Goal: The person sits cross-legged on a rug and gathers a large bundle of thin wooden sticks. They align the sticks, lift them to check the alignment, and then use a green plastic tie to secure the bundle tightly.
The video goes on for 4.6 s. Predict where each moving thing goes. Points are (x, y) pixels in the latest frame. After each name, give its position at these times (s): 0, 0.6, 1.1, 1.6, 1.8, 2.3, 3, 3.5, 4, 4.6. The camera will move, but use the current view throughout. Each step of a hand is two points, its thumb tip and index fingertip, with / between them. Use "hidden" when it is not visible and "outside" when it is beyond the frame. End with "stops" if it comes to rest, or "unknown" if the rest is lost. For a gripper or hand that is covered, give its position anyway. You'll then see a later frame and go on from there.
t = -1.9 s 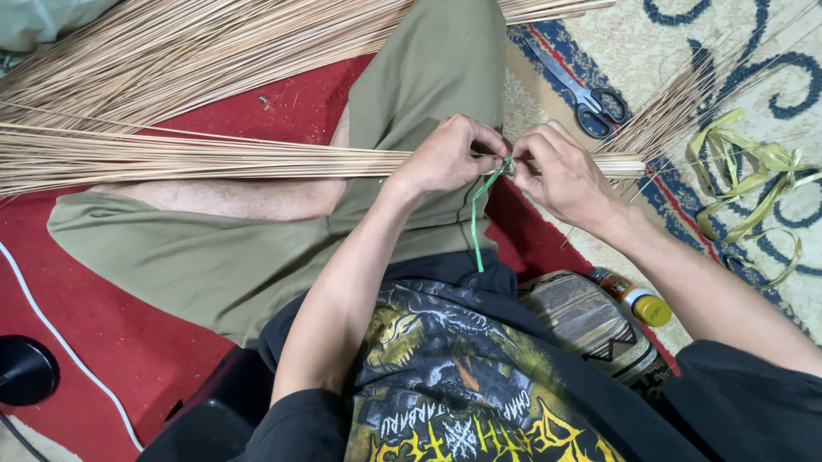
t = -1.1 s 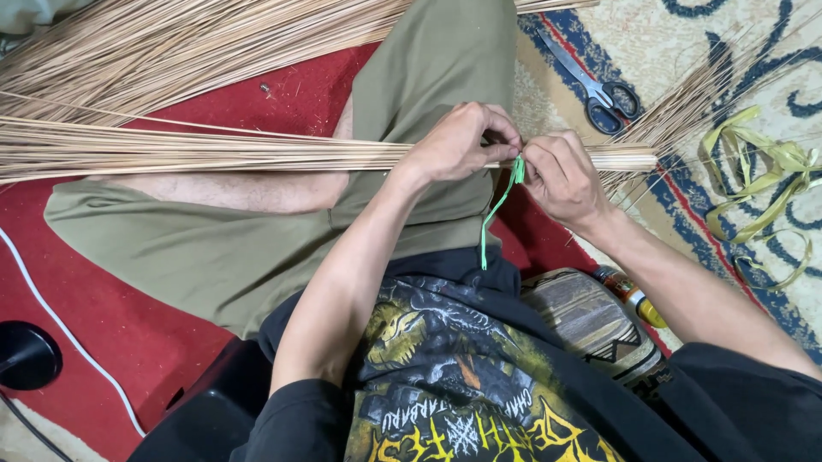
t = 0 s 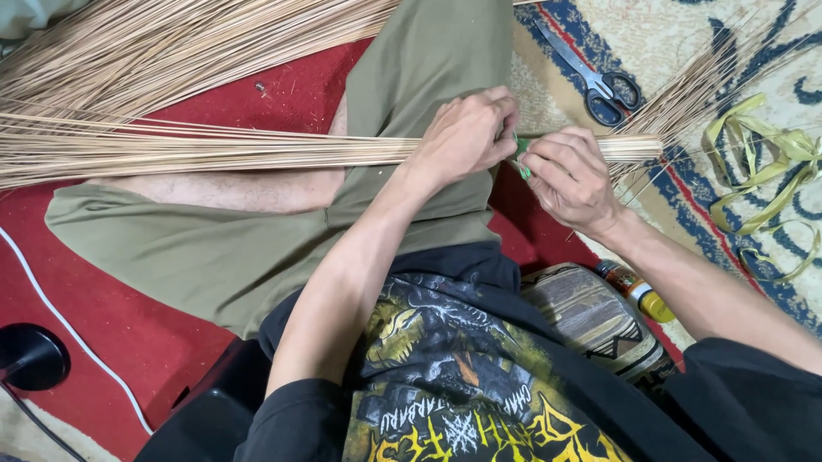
tied bundle of thin wooden sticks: (270, 151) (268, 157) (269, 155) (269, 158) (266, 158) (263, 156) (264, 154) (256, 155) (225, 165) (87, 214)
green plastic tie: (521, 151) (522, 153) (519, 144) (517, 144) (518, 145) (512, 147) (517, 148) (516, 148) (529, 141) (398, 91)
left hand: (512, 138)/(503, 139) (507, 140)/(514, 137) (502, 123)/(510, 125) (508, 127)/(514, 131) (517, 131)/(499, 140) (511, 127)/(501, 123) (513, 124)/(510, 120) (495, 126)/(499, 99) (323, 170)/(320, 152) (310, 144)/(272, 60)
right hand: (523, 166)/(522, 163) (523, 168)/(528, 159) (526, 157)/(531, 160) (527, 160)/(527, 161) (527, 159)/(529, 162) (530, 162)/(532, 170) (525, 174)/(533, 176) (503, 164)/(526, 144) (522, 160)/(542, 146) (408, 94)/(413, 86)

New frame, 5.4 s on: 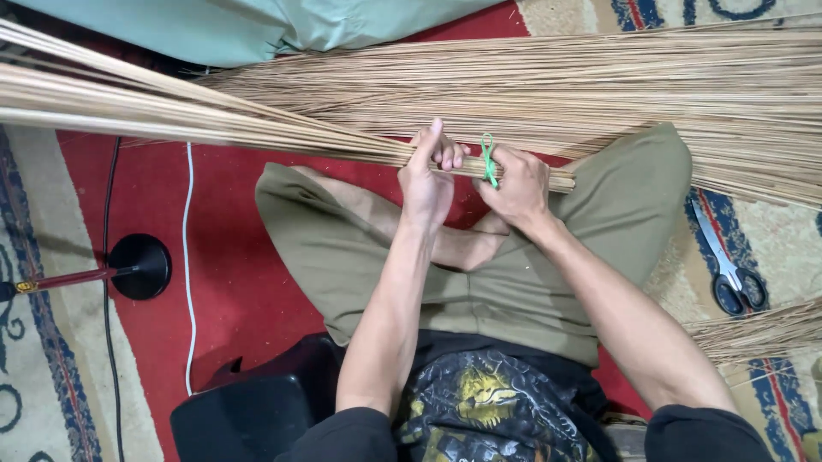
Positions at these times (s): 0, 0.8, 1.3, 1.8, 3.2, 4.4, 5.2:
tied bundle of thin wooden sticks: (244, 124) (184, 53) (170, 40) (120, 73) (62, 172) (387, 377) (116, 184)
green plastic tie: (489, 166) (423, 142) (441, 156) hidden (416, 184) (434, 211) hidden
left hand: (436, 122)/(438, 159) (397, 78)/(398, 122) (419, 95)/(414, 138) (412, 112)/(406, 157) (270, 139)/(227, 138) (388, 386)/(359, 417) (425, 130)/(413, 137)
right hand: (484, 182)/(490, 172) (413, 167)/(418, 161) (414, 167)/(432, 172) (406, 185)/(402, 175) (414, 206)/(416, 205) (424, 237)/(435, 225) (384, 164)/(375, 177)

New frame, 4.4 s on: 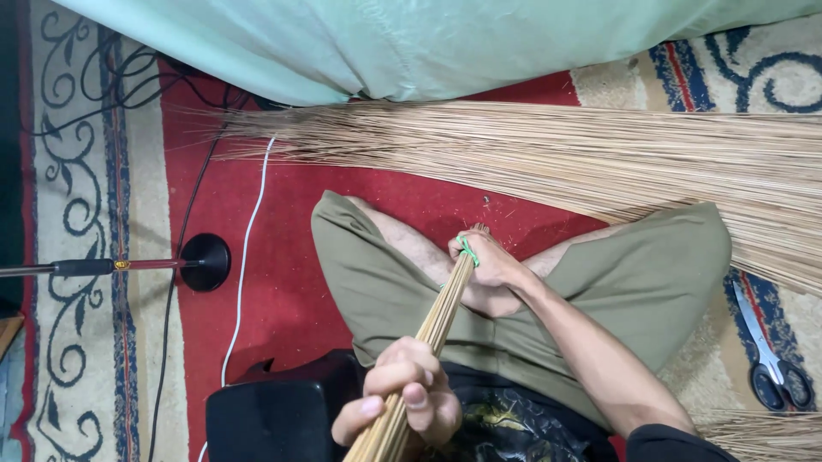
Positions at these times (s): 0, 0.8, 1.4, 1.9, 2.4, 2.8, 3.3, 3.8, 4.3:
tied bundle of thin wooden sticks: (405, 391) (225, 196) outside (679, 62) (663, 51) (626, 33) (629, 44) (565, 35) (568, 60)
green plastic tie: (467, 252) hidden hidden (466, 220) (479, 225) (477, 224) (476, 230) (472, 239) (472, 237)
left hand: (408, 390)/(381, 410) (468, 186)/(457, 190) (492, 197)/(495, 170) (461, 230)/(468, 200) (466, 222)/(473, 203) (463, 220)/(471, 206) (465, 222)/(474, 206) stops
right hand: (456, 272)/(467, 263) (430, 205)/(420, 214) (489, 234)/(491, 201) (474, 235)/(480, 220) (474, 227)/(476, 211) (469, 225)/(467, 213) stops

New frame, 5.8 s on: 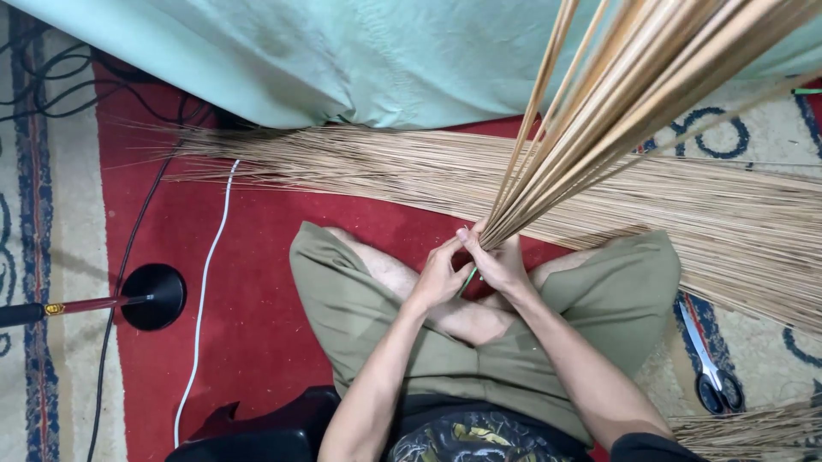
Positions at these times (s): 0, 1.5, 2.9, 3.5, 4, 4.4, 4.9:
tied bundle of thin wooden sticks: (604, 103) (558, 103) (499, 103) (549, 109) (469, 115) (496, 128) (541, 103)
left hand: (472, 265)/(480, 238) (474, 253)/(480, 236) (465, 250)/(469, 243) (468, 250)/(470, 243) (462, 249)/(464, 243) (466, 250)/(465, 245) (474, 259)/(478, 236)
right hand: (461, 228)/(471, 245) (485, 256)/(485, 248) (483, 254)/(480, 252) (488, 249)/(485, 251) (479, 247)/(481, 252) (479, 247)/(482, 253) (489, 254)/(489, 235)

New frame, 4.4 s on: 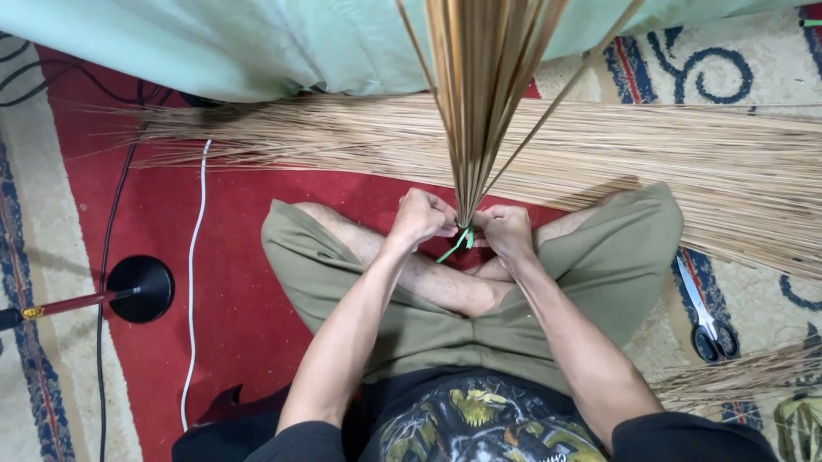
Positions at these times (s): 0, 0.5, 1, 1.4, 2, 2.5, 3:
tied bundle of thin wooden sticks: (480, 87) (527, 55) (604, 67) (490, 67) (509, 100) (514, 76) (552, 107)
left hand: (456, 221)/(455, 216) (464, 230)/(467, 205) (467, 235)/(473, 215) (463, 229)/(464, 215) stops
right hand: (470, 217)/(472, 223) (479, 224)/(478, 204) (473, 233)/(471, 218) (460, 232)/(465, 223) (463, 227)/(467, 223) stops

